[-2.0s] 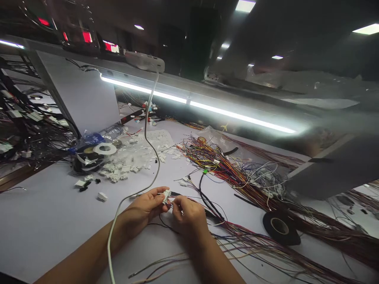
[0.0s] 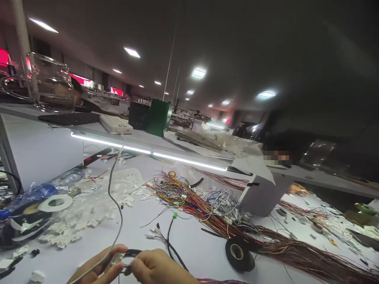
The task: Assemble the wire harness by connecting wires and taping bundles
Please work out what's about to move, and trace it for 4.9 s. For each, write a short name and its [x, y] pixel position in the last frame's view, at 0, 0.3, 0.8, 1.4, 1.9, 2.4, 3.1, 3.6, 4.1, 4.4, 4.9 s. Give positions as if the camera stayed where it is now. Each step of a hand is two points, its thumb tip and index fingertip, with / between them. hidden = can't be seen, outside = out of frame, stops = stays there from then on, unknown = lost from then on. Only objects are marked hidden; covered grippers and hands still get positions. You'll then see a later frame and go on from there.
branched wire harness with black tape and connectors: [181, 268] [177, 268] [187, 283] [191, 283] [169, 283] [178, 273] [175, 278] [175, 280] [174, 281] [163, 276] [169, 268]
black tape roll: [237, 252] [237, 252] [237, 252] [215, 241] [160, 243] [165, 233] [154, 244] [143, 271] [155, 243] [136, 282] outside
right hand: [134, 265]/outside [136, 279]/outside [209, 258]/[201, 242] [224, 251]/[219, 240] [167, 261]/[159, 247] [168, 242]/[161, 232] [158, 250]/[148, 239] [151, 261]/[144, 240] [152, 253]/[146, 245] [159, 267]/[154, 239] [169, 265]/[169, 229]

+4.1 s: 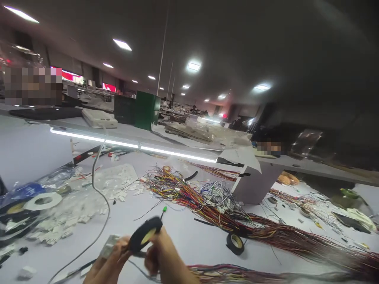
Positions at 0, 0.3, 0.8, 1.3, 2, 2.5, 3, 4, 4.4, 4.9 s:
branched wire harness with black tape and connectors: [163, 268] [150, 264] [156, 256] [166, 265] [170, 268] [171, 267] [179, 260] [181, 260] [176, 265] [174, 256]
black tape roll: [145, 234] [124, 271] [123, 280] [168, 232] [154, 267] [157, 274] [177, 233] [207, 235] [218, 235] [218, 235]
left hand: [122, 245]/[128, 242] [130, 233]/[133, 228] [130, 231]/[138, 228] [143, 231]/[147, 233] [147, 226]/[154, 222] [147, 216]/[154, 211] [169, 231]/[169, 239] outside/[168, 279] outside [103, 232]/[107, 231]
right hand: [141, 243]/[136, 237] [147, 256]/[142, 231] [157, 253]/[158, 220] [170, 233]/[171, 229] [166, 254]/[164, 242] [169, 258]/[163, 253] unknown

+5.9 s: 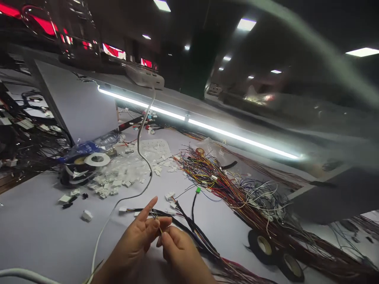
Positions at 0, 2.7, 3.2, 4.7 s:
branched wire harness with black tape and connectors: [204, 243] [213, 249] [207, 259] [218, 223]
left hand: [160, 219]/[153, 199] [156, 248]/[161, 231] [156, 247]/[160, 227] [184, 197]/[182, 203]
right hand: [161, 233]/[157, 248] [152, 252]/[144, 251] [166, 255]/[158, 258] [189, 199]/[186, 202]

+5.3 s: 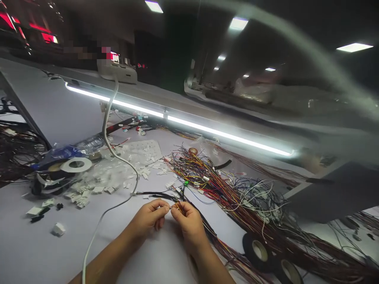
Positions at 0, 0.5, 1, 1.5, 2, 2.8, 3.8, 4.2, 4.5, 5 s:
left hand: [169, 207]/[170, 211] [168, 203]/[169, 207] [167, 205]/[169, 200] [165, 205]/[168, 199] [167, 205]/[169, 200] [168, 206]/[170, 203] [168, 203]/[168, 207] [168, 205]/[168, 210] [168, 205]/[169, 199] [168, 205]/[169, 201]

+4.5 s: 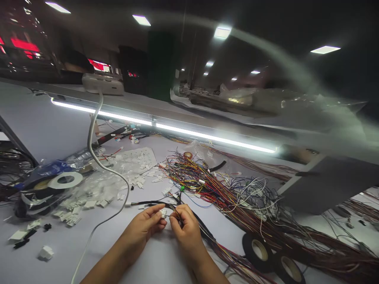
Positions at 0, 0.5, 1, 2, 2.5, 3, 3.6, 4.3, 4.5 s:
left hand: [164, 213]/[165, 207] [164, 213]/[166, 209] [166, 215]/[165, 211] [167, 214]/[167, 212] [166, 213]/[167, 211] [168, 215]/[167, 213] [163, 214]/[166, 214] [166, 213]/[166, 220] [164, 214]/[166, 211]
right hand: [174, 217]/[173, 221] [175, 219]/[172, 222] [171, 219]/[170, 223] [169, 218]/[171, 222] [168, 218]/[170, 222] [170, 220]/[171, 224] [174, 213]/[169, 214] [170, 214]/[171, 217] [173, 212]/[173, 217]

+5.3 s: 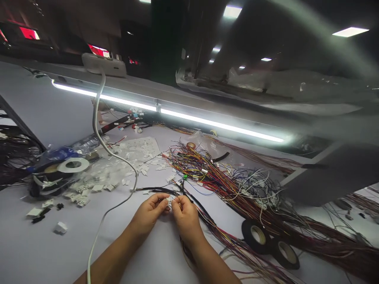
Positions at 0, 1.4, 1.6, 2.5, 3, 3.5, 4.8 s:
left hand: [169, 201]/[169, 197] [169, 200]/[169, 205] [167, 198]/[168, 195] [169, 203]/[171, 198] [170, 203]/[171, 199] [171, 203]/[171, 199] [170, 199]/[170, 204]

